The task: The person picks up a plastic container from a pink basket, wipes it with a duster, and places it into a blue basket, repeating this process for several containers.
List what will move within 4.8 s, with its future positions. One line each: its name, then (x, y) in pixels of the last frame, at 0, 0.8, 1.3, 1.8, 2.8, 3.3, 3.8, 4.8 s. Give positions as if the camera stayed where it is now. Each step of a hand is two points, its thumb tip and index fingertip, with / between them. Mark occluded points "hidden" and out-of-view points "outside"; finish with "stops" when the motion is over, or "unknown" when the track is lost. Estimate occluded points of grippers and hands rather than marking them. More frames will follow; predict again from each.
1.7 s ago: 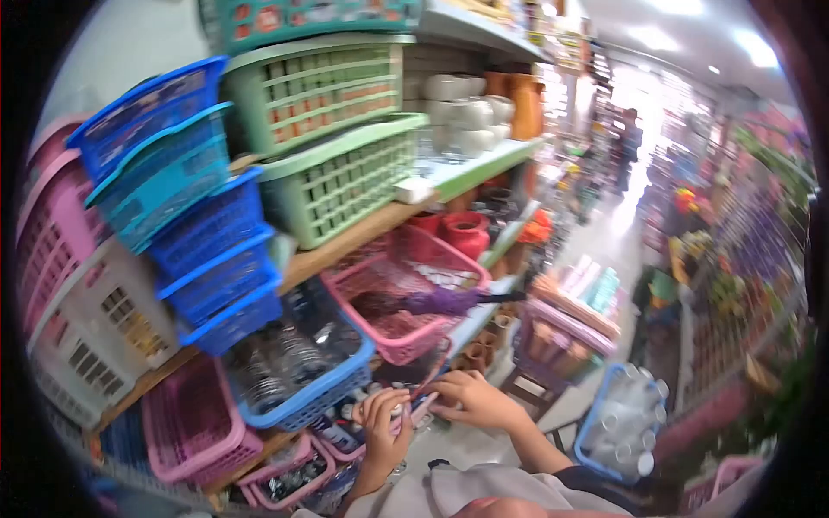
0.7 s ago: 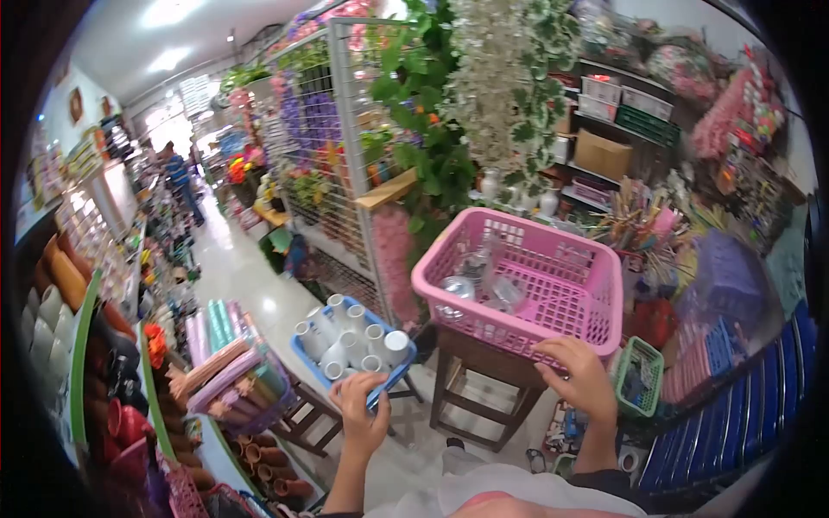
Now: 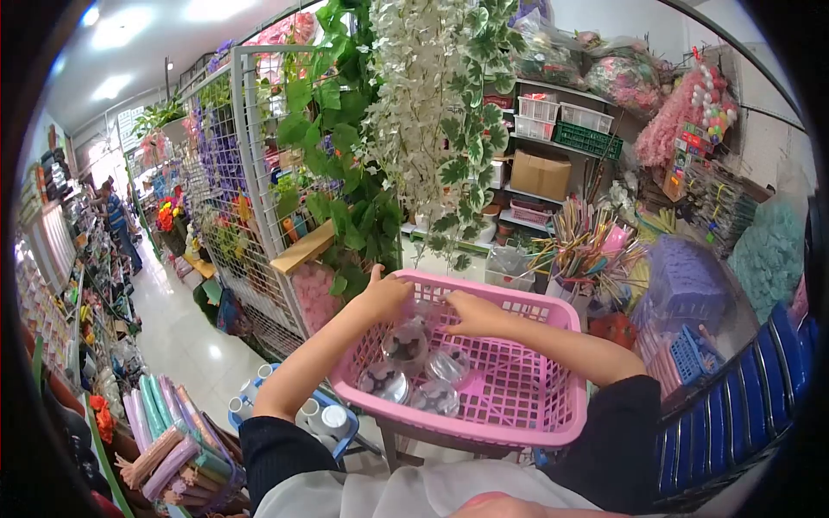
clear round plastic container: (429, 315) (431, 302) (329, 374) outside hidden hidden hidden hidden
left hand: (398, 315)/(409, 289) (405, 317)/(423, 284) (320, 408)/(288, 335) unknown
right hand: (441, 330)/(440, 303) (442, 329)/(447, 293) (375, 400)/(352, 338) outside unknown

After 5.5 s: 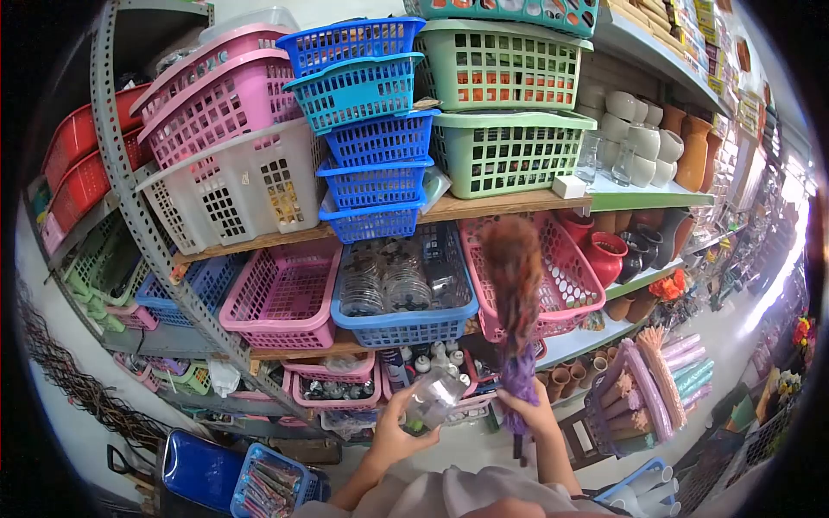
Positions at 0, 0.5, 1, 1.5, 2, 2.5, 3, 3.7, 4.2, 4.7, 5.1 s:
purple and brown duster: (517, 334) (507, 332) (502, 324) (468, 382) (455, 390) (425, 440) (434, 429) (435, 409) (405, 425) (432, 387) (541, 288)
clear round plastic container: (435, 396) (470, 395) (456, 398) (426, 392) (415, 395) (407, 396) (403, 391) (378, 389) (362, 387) (379, 401) (425, 381)
left hand: (439, 430)/(420, 387) (453, 424)/(474, 396) (441, 406)/(455, 394) (415, 405)/(416, 388) (408, 406)/(406, 389) (414, 413)/(396, 391) (424, 421)/(399, 389) (355, 405)/(374, 380) (341, 405)/(368, 390) (366, 411)/(387, 397) (410, 391)/(428, 379)
right hand: (497, 397)/(503, 382) (490, 389)/(489, 371) (500, 390)/(516, 359) (514, 424)/(508, 393) (503, 434)/(492, 406) (496, 451)/(471, 428) (505, 439)/(485, 414) (486, 441)/(478, 415) (468, 433)/(447, 412) (482, 426)/(471, 397) (570, 332)/(579, 296)

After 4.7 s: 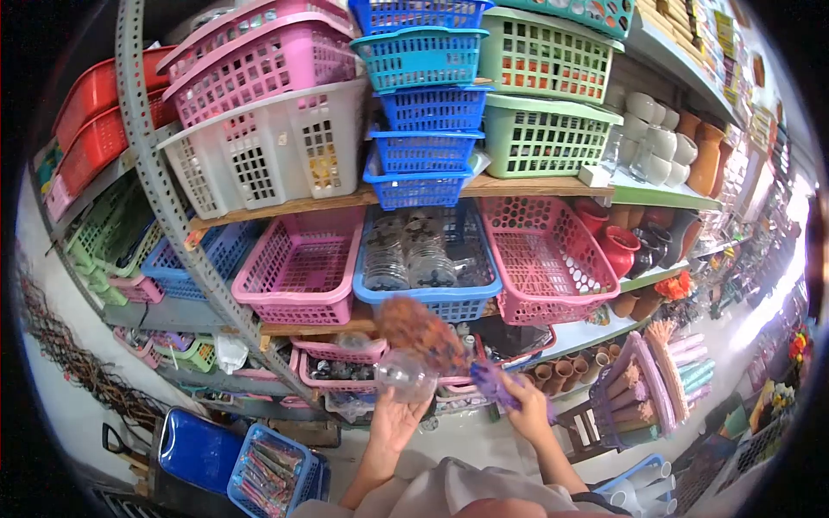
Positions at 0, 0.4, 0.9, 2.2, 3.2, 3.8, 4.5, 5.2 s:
purple and brown duster: (460, 363) (566, 274) (553, 275) (570, 284) stops
clear round plastic container: (405, 376) (452, 358) (471, 312) (482, 231) (462, 238) (466, 244) stops
left hand: (389, 387)/(410, 374) (434, 367)/(450, 357) (454, 321)/(466, 309) (444, 242)/(448, 243) (444, 253)/(448, 253) (488, 281)/(489, 259) (577, 476)/(596, 473) unknown
right hand: (503, 406)/(495, 375) (590, 315)/(600, 280) (555, 285)/(566, 271) (486, 261)/(487, 221) (464, 283)/(455, 255) (509, 281)/(504, 253) (569, 509)/(594, 501) unknown

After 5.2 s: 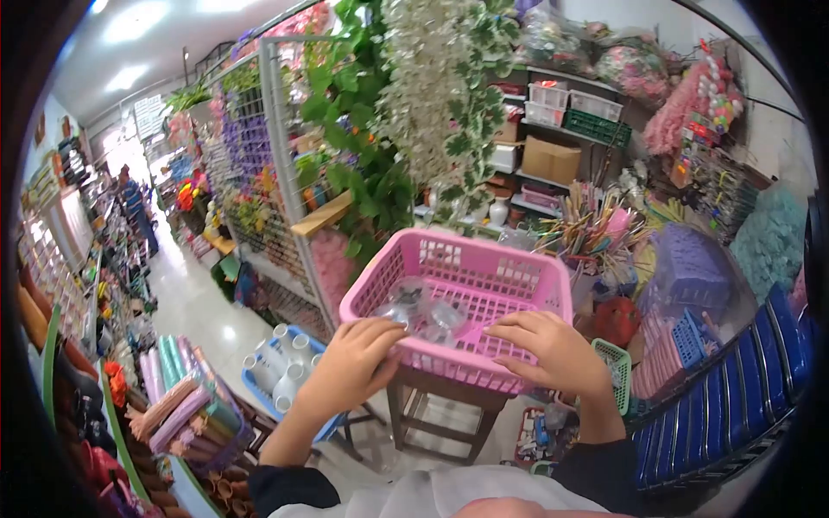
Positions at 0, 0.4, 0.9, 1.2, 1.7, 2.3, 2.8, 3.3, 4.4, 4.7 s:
clear round plastic container: (446, 315) (446, 315) (451, 317) (453, 306) (460, 303) (282, 460) hidden hidden outside outside
left hand: (395, 357)/(404, 334) (427, 317)/(438, 275) (426, 330)/(434, 300) (429, 324)/(440, 294) (437, 326)/(442, 272) (275, 488)/(276, 462) unknown
right hand: (501, 364)/(494, 332) (478, 314)/(465, 282) (465, 341)/(453, 306) (465, 323)/(460, 295) (485, 299)/(470, 277) (298, 465)/(282, 430) outside unknown

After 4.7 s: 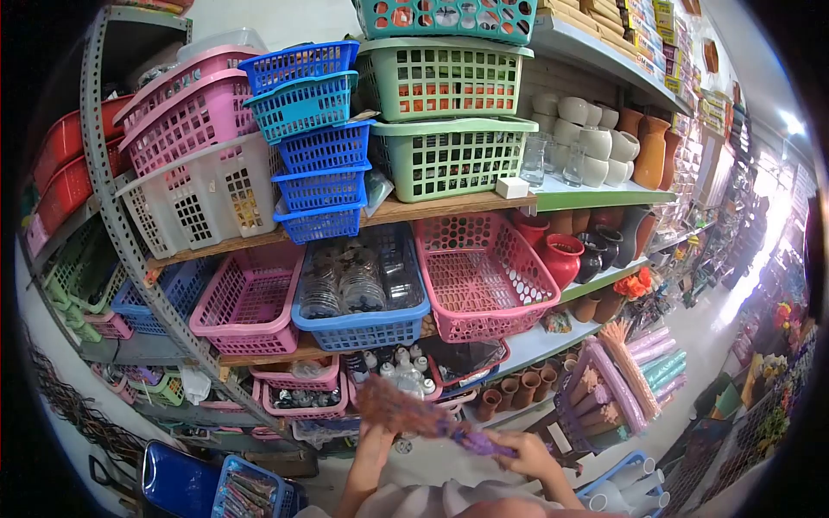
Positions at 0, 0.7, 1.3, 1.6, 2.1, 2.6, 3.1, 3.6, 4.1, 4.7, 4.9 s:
purple and brown duster: (440, 425) (414, 428) (449, 350) (442, 349) (431, 383) (432, 396) (418, 413) (382, 433) (382, 414) (383, 438) (389, 409)
clear round plastic container: (404, 391) (393, 398) (421, 411) (415, 416) (379, 394) (374, 394) (366, 403) (357, 414) (349, 424) (338, 398) (351, 413)
left hand: (389, 416)/(385, 398) (378, 421)/(374, 403) (404, 433)/(409, 418) (413, 450)/(393, 399) (372, 412)/(373, 388) (370, 407)/(369, 382) (373, 416)/(365, 393) (369, 428)/(361, 404) (357, 429)/(344, 407) (328, 421)/(338, 406) (327, 413)/(344, 402)
right hand: (494, 459)/(484, 433) (475, 461)/(459, 434) (444, 388)/(453, 372) (434, 402)/(442, 378) (467, 430)/(469, 400) (475, 449)/(464, 422) (469, 458)/(457, 432) (460, 453)/(442, 427) (449, 444)/(435, 416) (442, 457)/(433, 438) (445, 446)/(438, 421)

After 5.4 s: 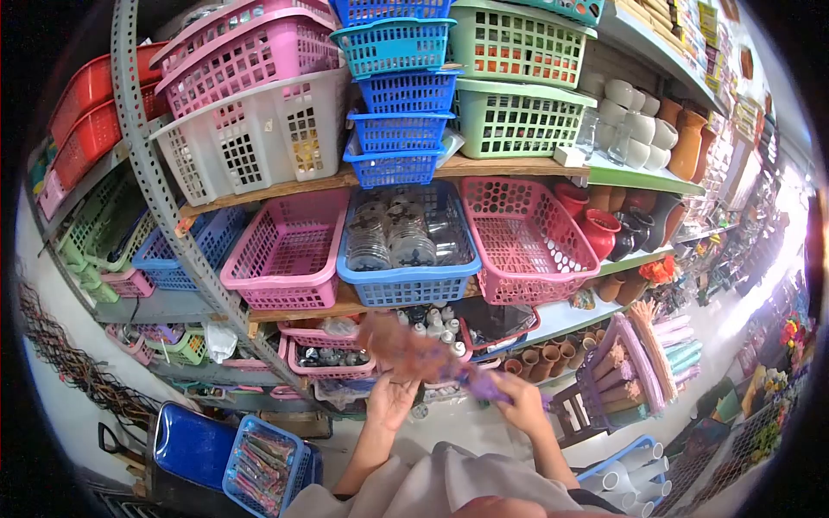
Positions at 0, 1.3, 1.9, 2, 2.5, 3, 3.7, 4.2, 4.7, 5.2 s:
purple and brown duster: (447, 366) (558, 267) stops
clear round plastic container: hidden (487, 202) (457, 214) (454, 223) (448, 234) hidden hidden (448, 239) hidden hidden
left hand: (389, 367)/(400, 359) (453, 232)/(450, 224) (439, 264)/(438, 266) (439, 264)/(432, 265) (440, 260)/(432, 261) (431, 242)/(433, 234) (438, 253)/(436, 248) (433, 250)/(438, 234) (510, 380)/(526, 372) outside
right hand: (496, 401)/(490, 374) (485, 241)/(490, 191) (470, 249)/(465, 208) (472, 254)/(464, 216) (453, 256)/(449, 249) (451, 275)/(444, 254) (435, 259)/(436, 256) (464, 246)/(457, 234) (534, 415)/(545, 399) unknown

